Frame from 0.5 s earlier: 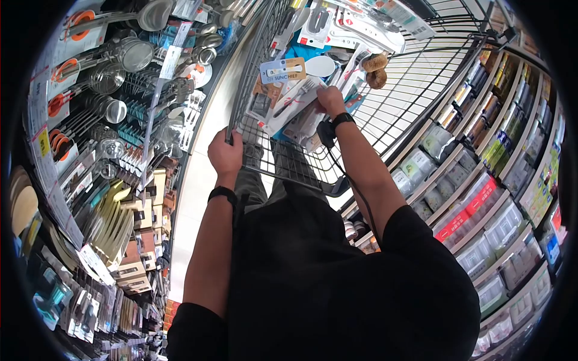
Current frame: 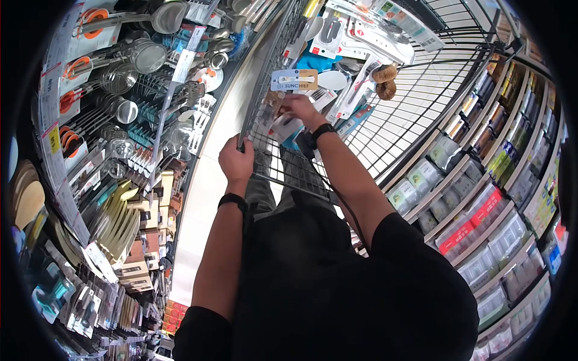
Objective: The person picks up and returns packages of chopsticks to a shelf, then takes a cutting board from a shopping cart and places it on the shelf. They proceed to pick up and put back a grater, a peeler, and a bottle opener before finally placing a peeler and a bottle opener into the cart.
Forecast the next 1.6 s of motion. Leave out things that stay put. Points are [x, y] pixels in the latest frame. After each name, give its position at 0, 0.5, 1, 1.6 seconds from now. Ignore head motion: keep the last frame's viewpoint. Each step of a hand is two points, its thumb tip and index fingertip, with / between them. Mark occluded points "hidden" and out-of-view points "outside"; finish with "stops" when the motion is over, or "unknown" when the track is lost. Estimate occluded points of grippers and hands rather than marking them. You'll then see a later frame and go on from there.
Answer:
right hand: [284, 103]/[280, 102] [289, 101]/[293, 94] [292, 92]/[292, 92] [284, 99]/[289, 104]

